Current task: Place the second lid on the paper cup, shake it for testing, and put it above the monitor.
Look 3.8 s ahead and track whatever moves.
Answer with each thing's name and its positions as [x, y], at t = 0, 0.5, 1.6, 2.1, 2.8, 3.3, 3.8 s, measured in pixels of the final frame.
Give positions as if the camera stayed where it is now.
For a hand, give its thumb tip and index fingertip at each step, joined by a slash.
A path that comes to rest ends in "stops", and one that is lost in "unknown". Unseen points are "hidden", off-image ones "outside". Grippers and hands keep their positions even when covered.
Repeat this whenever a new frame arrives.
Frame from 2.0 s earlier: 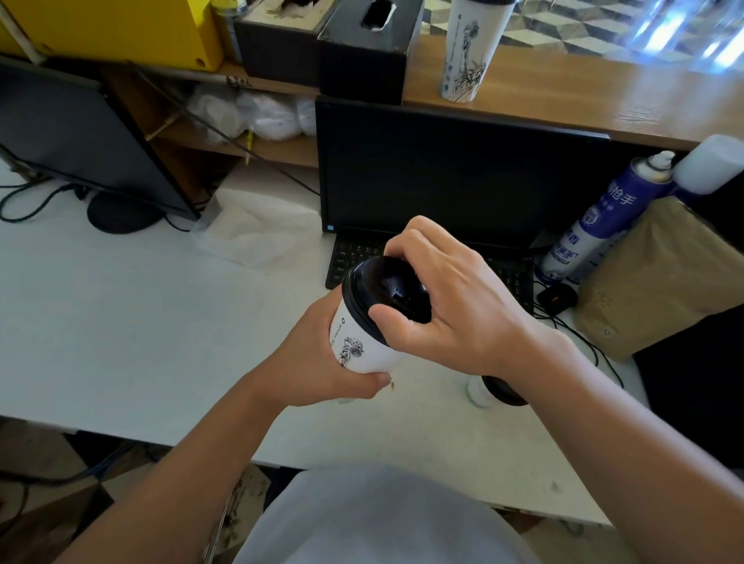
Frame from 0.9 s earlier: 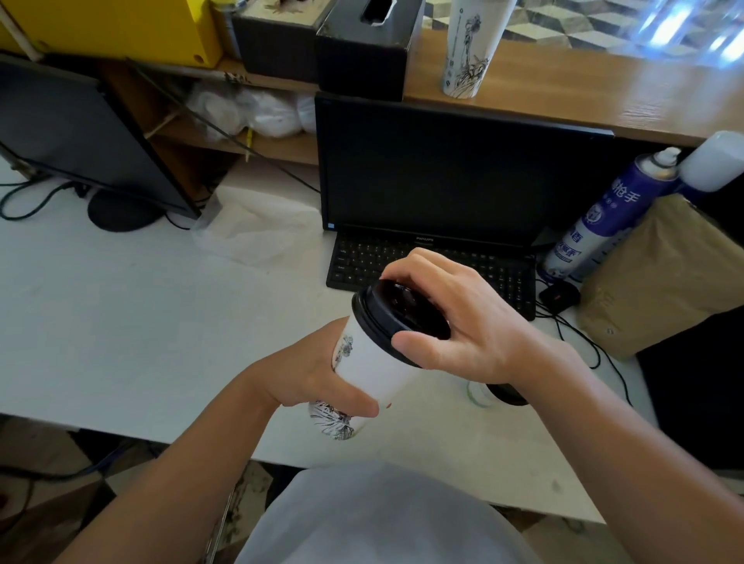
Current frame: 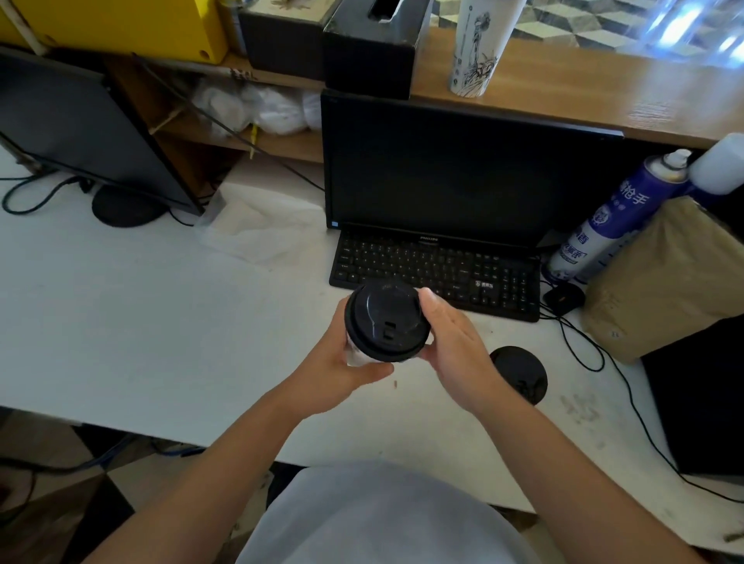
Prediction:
white paper cup with black lid: [384, 329] [374, 355] [372, 360] [366, 363] [362, 362] [360, 364] [355, 373]
left hand: [394, 364]/[382, 295] [345, 335]/[370, 330] [345, 349]/[353, 326] [330, 354]/[339, 350] [332, 354]/[342, 334] [327, 352]/[340, 344] [320, 351]/[330, 362]
right hand: [420, 291]/[385, 294] [407, 336]/[381, 335] [402, 341]/[385, 342] [395, 352]/[380, 345] [393, 348]/[377, 346] [393, 353]/[379, 353] [388, 355]/[370, 357]

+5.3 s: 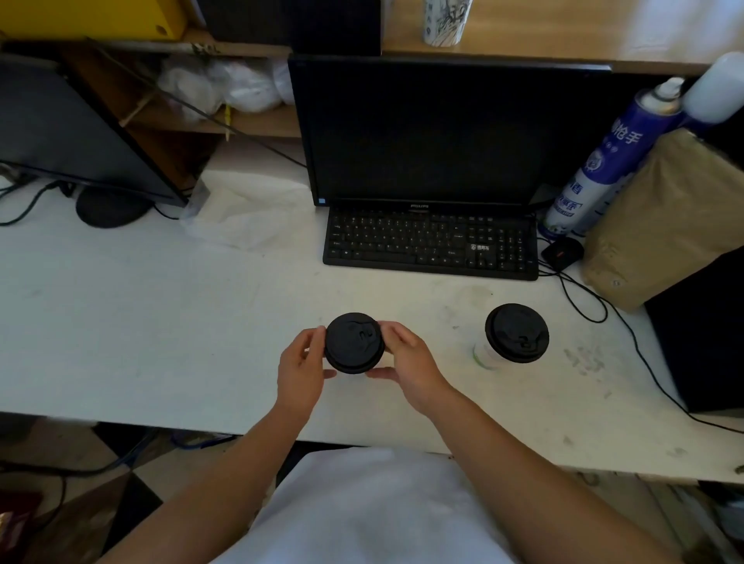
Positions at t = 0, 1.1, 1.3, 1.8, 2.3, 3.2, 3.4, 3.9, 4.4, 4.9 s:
white paper cup with black lid: [353, 345] [350, 362] [347, 351] [342, 326] [338, 338] [349, 234] [349, 268] [324, 281] [303, 317] [300, 335]
left hand: [318, 330]/[334, 336] [342, 389]/[348, 340] [332, 375]/[350, 333] [308, 363]/[299, 320] [288, 382]/[275, 349] [278, 380]/[269, 340] [276, 383]/[266, 341] [272, 389]/[260, 346] [270, 392]/[262, 349] [280, 389]/[259, 348]
right hand: [384, 327]/[365, 329] [350, 386]/[368, 340] [340, 380]/[359, 328] [328, 357]/[349, 304] [318, 371]/[352, 320] [365, 271]/[310, 215] [328, 296]/[316, 258] [310, 313]/[289, 264] [309, 357]/[309, 286] [274, 368]/[310, 306]

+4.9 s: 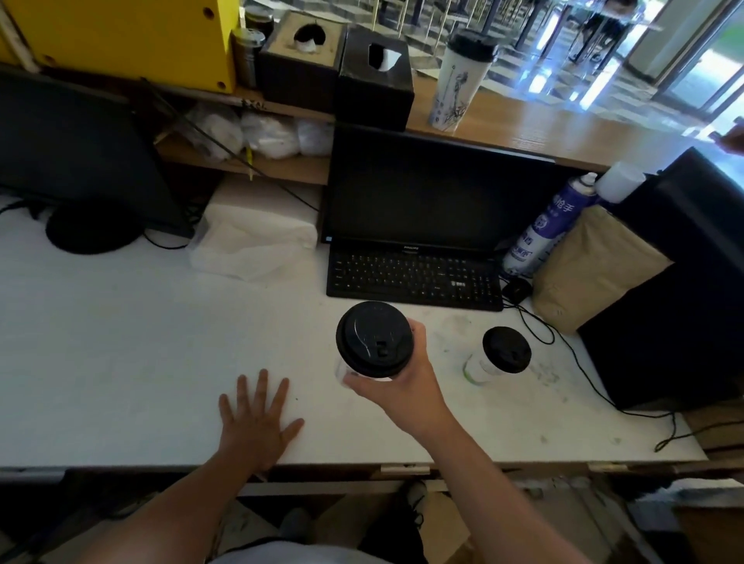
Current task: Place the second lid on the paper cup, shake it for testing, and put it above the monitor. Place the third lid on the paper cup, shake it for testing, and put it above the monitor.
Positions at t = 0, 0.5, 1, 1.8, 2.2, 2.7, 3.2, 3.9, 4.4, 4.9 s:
white paper cup with black lid: [372, 347] [388, 346] [418, 329] [501, 223] [509, 201] [523, 164] [531, 95] [516, 100] [515, 116] [515, 116]
left hand: [299, 413]/[275, 374] [313, 396]/[294, 377] [419, 369]/[419, 313] [506, 258]/[509, 213] [533, 224]/[528, 181] [549, 182]/[541, 142] [544, 118]/[544, 83] [531, 125]/[528, 94] [527, 191]/[509, 160] [480, 329]/[485, 307]
right hand: [345, 377]/[382, 321] [363, 375]/[399, 324] [394, 354]/[434, 307] [508, 232]/[522, 188] [528, 211]/[523, 172] [540, 173]/[540, 134] [542, 103]/[553, 69] [527, 122]/[551, 92] [548, 187]/[552, 163] [524, 337]/[514, 317]

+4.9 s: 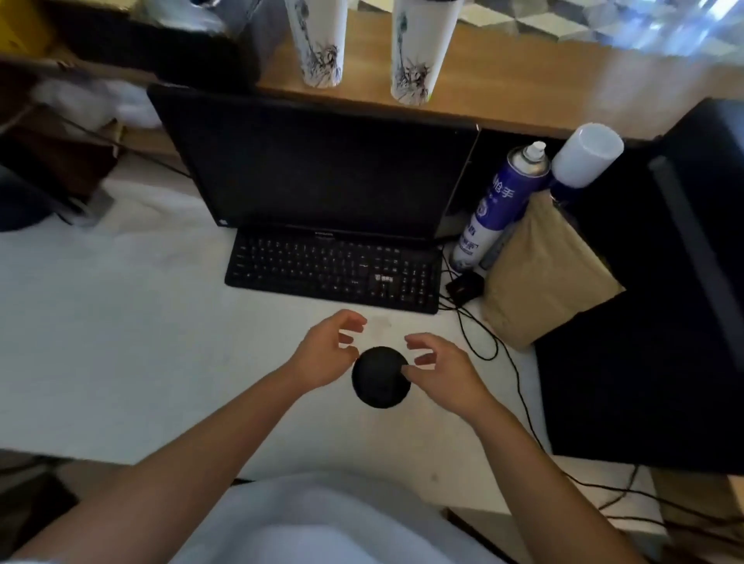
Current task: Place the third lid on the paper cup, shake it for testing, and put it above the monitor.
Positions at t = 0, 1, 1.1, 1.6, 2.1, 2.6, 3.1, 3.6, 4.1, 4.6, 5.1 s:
white paper cup with black lid and blue-green base: [381, 377] [267, 401] [239, 407] [136, 425] [107, 475] [126, 491] [97, 498] [19, 499] [92, 451] [91, 429] [93, 442]
left hand: [350, 352]/[364, 324] [257, 357]/[283, 385] [222, 364]/[259, 401] [115, 471]/[154, 394] [27, 547]/[121, 477] [63, 561]/[109, 497] outside/[111, 505] outside/[32, 546] [54, 516]/[96, 454] [75, 493]/[75, 411] [81, 502]/[94, 423]
right hand: [402, 369]/[403, 340] [286, 351]/[276, 369] [257, 351]/[246, 372] [133, 388]/[159, 390] [98, 460]/[124, 419] [141, 452]/[149, 444] [82, 501]/[69, 465] outside [12, 465]/[80, 415] outside/[72, 396] outside/[52, 415]

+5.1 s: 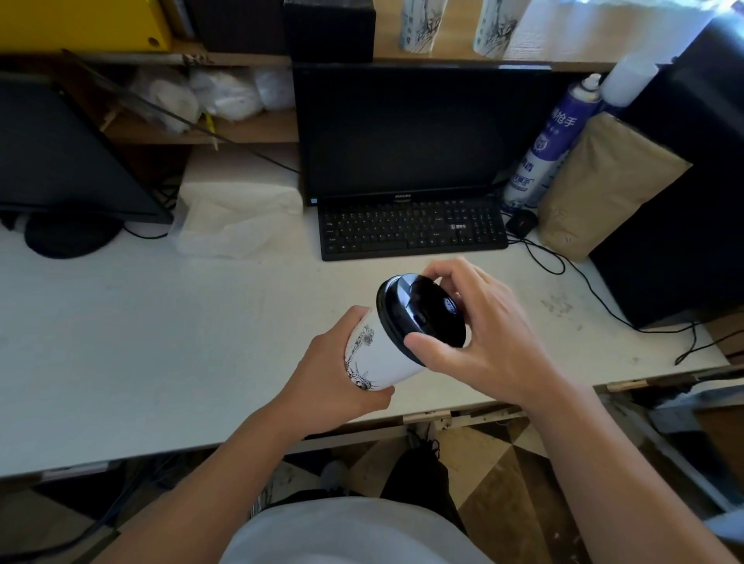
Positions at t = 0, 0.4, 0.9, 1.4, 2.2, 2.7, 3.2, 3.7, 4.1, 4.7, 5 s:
white paper cup with black lid and blue-green base: [395, 336] [397, 348] [394, 343] [422, 318] [470, 285] [469, 286] [466, 287] [469, 283] [468, 290] [465, 299] [469, 296]
left hand: [395, 390]/[388, 323] [392, 403]/[389, 340] [396, 398]/[383, 334] [426, 358]/[398, 293] [439, 261]/[465, 257] [437, 269]/[454, 269] [441, 270]/[448, 272] [451, 276]/[453, 263] [438, 288]/[443, 288] [435, 287]/[445, 290] [442, 284]/[443, 274]
right hand: [406, 334]/[418, 286] [413, 333]/[421, 298] [402, 335]/[410, 295] [466, 291]/[428, 285] [491, 270]/[471, 269] [485, 272]/[470, 272] [485, 270]/[468, 275] [487, 266]/[474, 275] [490, 277]/[471, 278] [486, 279]/[466, 285] [486, 274]/[474, 280]

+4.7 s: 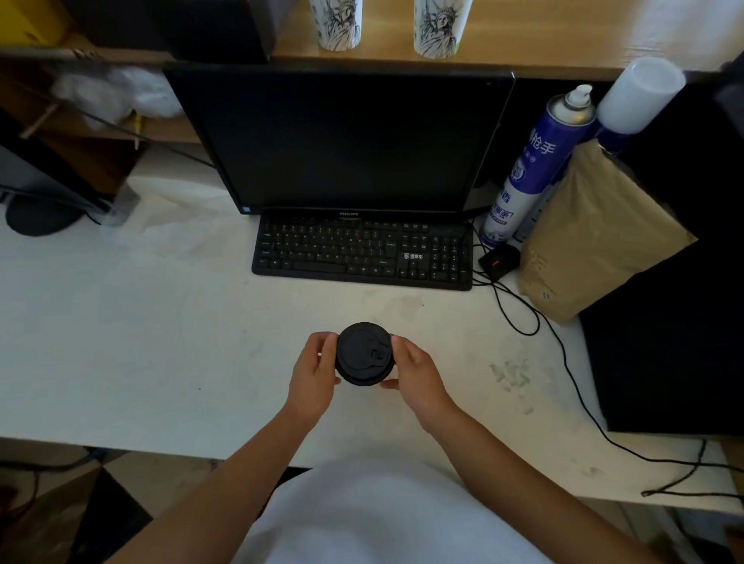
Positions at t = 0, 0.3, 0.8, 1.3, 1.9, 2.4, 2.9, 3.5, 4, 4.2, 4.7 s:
white paper cup with black lid and blue-green base: [364, 355] [367, 353] [376, 353] [375, 349] [375, 349] [376, 349] [371, 350] [391, 353] [395, 350] [395, 343] [410, 289]
left hand: [329, 334]/[341, 340] [334, 334]/[344, 320] [343, 352]/[355, 329] [340, 329]/[352, 339] [341, 329]/[357, 327] [346, 333]/[359, 325] [335, 341]/[359, 339] [373, 361]/[379, 340] [338, 388]/[317, 349] [325, 393]/[293, 354] [326, 396]/[297, 362]
right hand: [395, 335]/[375, 337] [397, 330]/[381, 333] [403, 318]/[393, 333] [403, 341]/[392, 338] [406, 339]/[390, 335] [410, 334]/[390, 332] [401, 347]/[385, 338] [372, 375]/[389, 321] [382, 379]/[395, 322] [387, 374]/[392, 316] [417, 321]/[382, 264]

